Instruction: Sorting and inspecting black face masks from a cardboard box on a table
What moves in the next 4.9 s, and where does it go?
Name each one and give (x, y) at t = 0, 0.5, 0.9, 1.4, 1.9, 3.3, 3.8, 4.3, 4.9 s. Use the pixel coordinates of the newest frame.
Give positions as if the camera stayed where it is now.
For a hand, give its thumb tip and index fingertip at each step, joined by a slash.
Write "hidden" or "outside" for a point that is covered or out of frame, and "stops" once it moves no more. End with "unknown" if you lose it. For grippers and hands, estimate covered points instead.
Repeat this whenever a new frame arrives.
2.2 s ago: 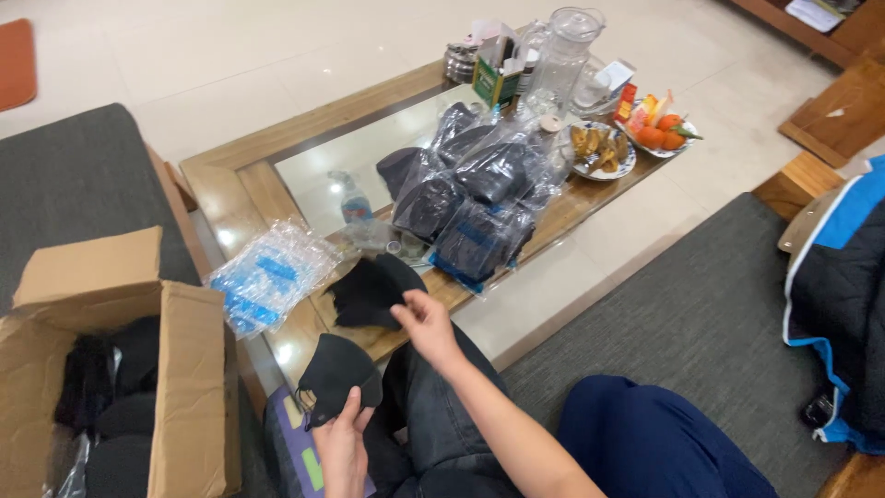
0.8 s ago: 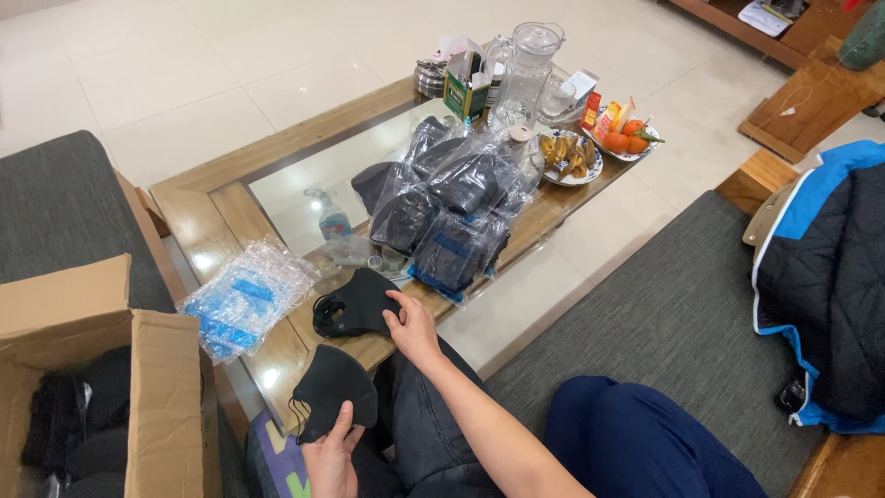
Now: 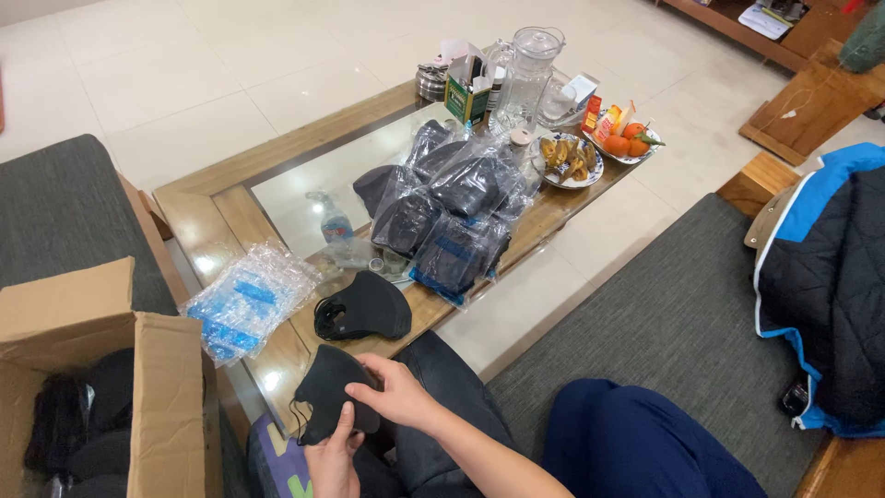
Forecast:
black face mask: (333, 387) (342, 391) (342, 393) (316, 394) (317, 402) (339, 390) (339, 389) (339, 388) (329, 391)
black face mask: hidden hidden hidden (334, 370) (336, 370) (364, 304) (363, 303) (371, 300) (371, 300)
left hand: (349, 407)/(331, 396) (368, 412)/(338, 387) (369, 411)/(340, 386) (346, 407)/(322, 394) (355, 409)/(324, 390) (354, 409)/(325, 392) (351, 409)/(327, 393) (350, 408)/(323, 391) (343, 407)/(335, 397)
right hand: (349, 388)/(343, 366) (356, 371)/(346, 342) (358, 372)/(344, 350) (353, 390)/(348, 379) (358, 377)/(349, 373) (387, 316)/(388, 294) (385, 315)/(387, 292) (384, 330)/(379, 321) (352, 398)/(379, 402)

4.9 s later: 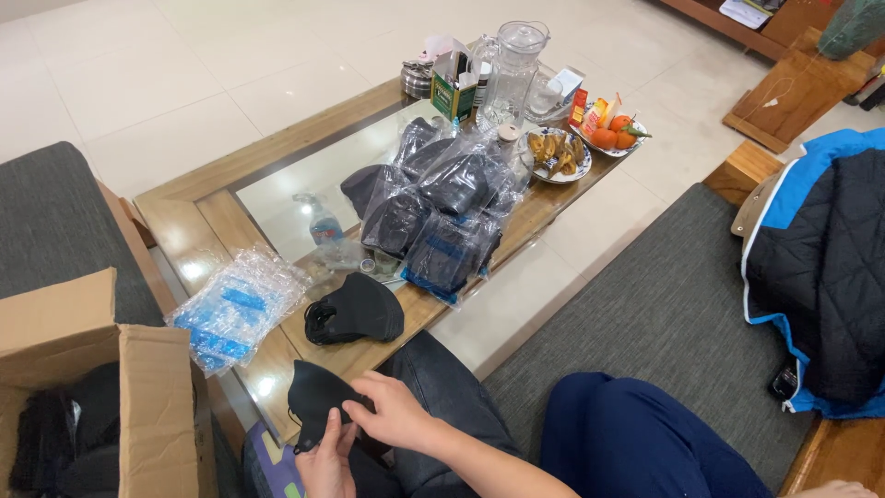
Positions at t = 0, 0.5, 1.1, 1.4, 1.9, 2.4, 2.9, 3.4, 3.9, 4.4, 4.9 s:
black face mask: (321, 397) (321, 335) (356, 307) hidden hidden hidden hidden hidden hidden hidden hidden
stack of black face masks: hidden hidden (351, 314) (353, 317) (353, 327) (350, 329) (352, 321) (351, 355) (360, 348) (367, 348) (405, 320)
clear plastic bag with blue print: hidden hidden hidden hidden hidden hidden hidden hidden (227, 312) (238, 306) (313, 341)
left hand: (336, 412)/(328, 403) (331, 414)/(326, 404) (337, 383)/(327, 369) (350, 346)/(323, 319) (350, 355)/(321, 300) (337, 349)/(340, 304) (341, 345)/(310, 305) (347, 349)/(334, 340) (313, 336)/(313, 330) (268, 335)/(271, 338) (317, 392)/(321, 374)
right hand: (345, 404)/(372, 407) (343, 352)/(356, 351) (376, 317)/(397, 282) (367, 326)/(387, 302) (364, 342)/(365, 313) (376, 337)/(368, 311) (375, 328)/(371, 313) (365, 362)/(362, 338) (363, 354)/(368, 336) (370, 354)/(375, 334) (409, 324)/(416, 305)

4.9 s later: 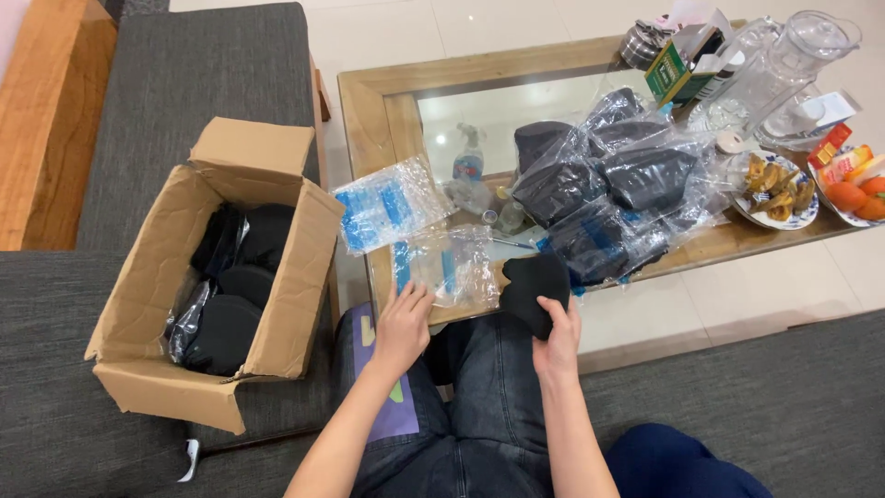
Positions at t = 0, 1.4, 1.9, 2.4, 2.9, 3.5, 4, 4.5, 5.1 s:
stack of black face masks: (534, 289) (495, 305) (490, 310) (495, 322) (498, 308) (494, 309) (488, 322) (464, 305) (486, 305)
clear plastic bag with blue print: (445, 267) (435, 279) (434, 283) (441, 282) (447, 291) (458, 300) (455, 293) (448, 294) (480, 305)
left hand: (425, 311)/(434, 298) (458, 300)/(457, 295) (452, 299)/(452, 297) (456, 305)/(457, 301) (468, 317)/(470, 314) (492, 331)/(496, 326) (467, 325)/(456, 302) (462, 326)/(458, 307) (425, 317)/(420, 287)
right hand: (537, 295)/(551, 281) (502, 307)/(506, 301) (497, 310)/(504, 304) (498, 326)/(496, 291) (505, 312)/(507, 284) (494, 298)/(501, 281) (494, 314)/(496, 299) (477, 320)/(495, 291) (510, 310)/(524, 280)

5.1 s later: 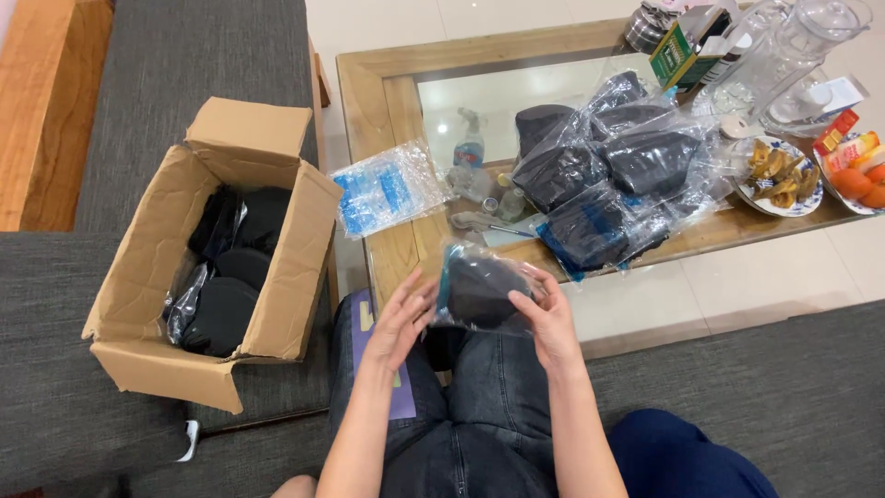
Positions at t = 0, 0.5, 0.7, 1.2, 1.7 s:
stack of black face masks: (485, 289) (444, 284) (462, 276) (477, 268) (541, 202)
clear plastic bag with blue print: (480, 288) (460, 283) (466, 265) (479, 255) (542, 196)
left hand: (424, 300)/(420, 271) (433, 286)/(440, 280) (434, 288)/(408, 246) (455, 270)/(444, 242) (429, 261)/(433, 253)
right hand: (509, 293)/(524, 264) (468, 310)/(539, 249) (479, 293)/(528, 238) (477, 282)/(496, 245) (551, 206)/(584, 189)

